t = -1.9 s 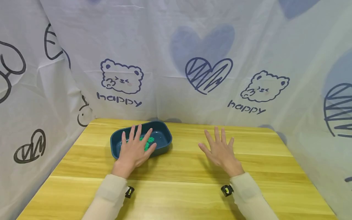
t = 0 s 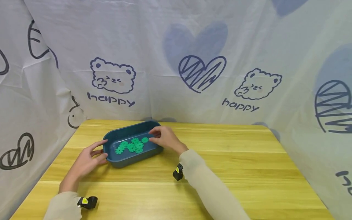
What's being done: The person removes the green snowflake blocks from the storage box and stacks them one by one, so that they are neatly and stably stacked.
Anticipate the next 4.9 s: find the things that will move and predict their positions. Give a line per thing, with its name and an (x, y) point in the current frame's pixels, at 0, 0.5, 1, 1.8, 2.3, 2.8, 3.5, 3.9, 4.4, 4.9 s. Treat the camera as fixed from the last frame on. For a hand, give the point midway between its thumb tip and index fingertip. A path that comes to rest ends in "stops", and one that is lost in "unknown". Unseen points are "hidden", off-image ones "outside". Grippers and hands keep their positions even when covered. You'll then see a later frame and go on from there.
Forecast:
green snowflake block: (140, 145) (140, 145) (140, 145) (140, 145) (140, 145) (141, 145) (145, 141) (153, 139) (170, 138) (184, 147)
right hand: (149, 136) (144, 140) (139, 143) (139, 144) (139, 144) (141, 143) (145, 140) (153, 138) (168, 139) (182, 147)

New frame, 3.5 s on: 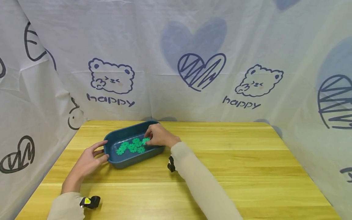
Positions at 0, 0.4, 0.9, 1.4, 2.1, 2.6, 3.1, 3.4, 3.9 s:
green snowflake block: (146, 141) (153, 139) (170, 138) (185, 146) (196, 161) (197, 164) stops
right hand: (146, 140) (153, 138) (169, 139) (182, 146) (193, 160) (194, 163) (192, 163) (192, 163) (180, 150)

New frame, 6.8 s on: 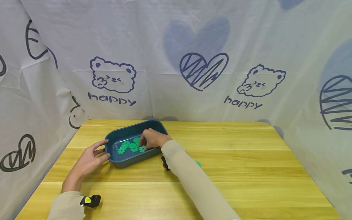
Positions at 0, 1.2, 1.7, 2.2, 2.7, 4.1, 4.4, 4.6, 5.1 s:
green snowflake block: (142, 149) (147, 140) (158, 141) (172, 144) (186, 149) (197, 163) stops
right hand: (142, 147) (149, 139) (159, 140) (172, 143) (185, 149) (195, 162) stops

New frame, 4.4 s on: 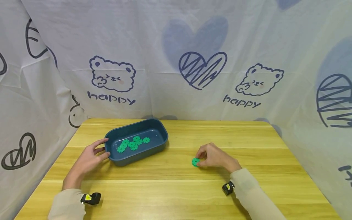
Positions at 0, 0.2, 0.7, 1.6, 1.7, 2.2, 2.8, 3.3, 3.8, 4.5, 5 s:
right hand: (194, 160) (194, 161) (193, 161) (194, 162) (194, 162) (194, 163) (193, 162) (193, 163) (194, 163) (190, 155) (165, 139)

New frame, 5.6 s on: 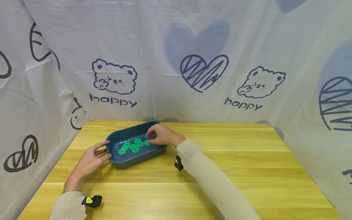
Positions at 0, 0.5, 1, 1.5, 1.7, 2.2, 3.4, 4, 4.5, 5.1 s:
green snowflake block: (147, 142) (147, 142) (146, 143) (148, 145) (149, 145) (148, 145) (172, 145) (187, 152) (195, 159) (199, 165)
right hand: (148, 139) (143, 140) (145, 141) (146, 144) (148, 144) (148, 143) (171, 144) (185, 152) (192, 158) (195, 164)

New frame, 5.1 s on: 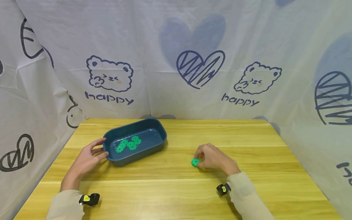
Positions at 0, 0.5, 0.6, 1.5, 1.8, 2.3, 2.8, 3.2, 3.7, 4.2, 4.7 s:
right hand: (192, 161) (193, 161) (192, 161) (193, 161) (193, 161) (193, 161) (192, 162) (188, 153) (164, 142) (143, 140) (138, 141)

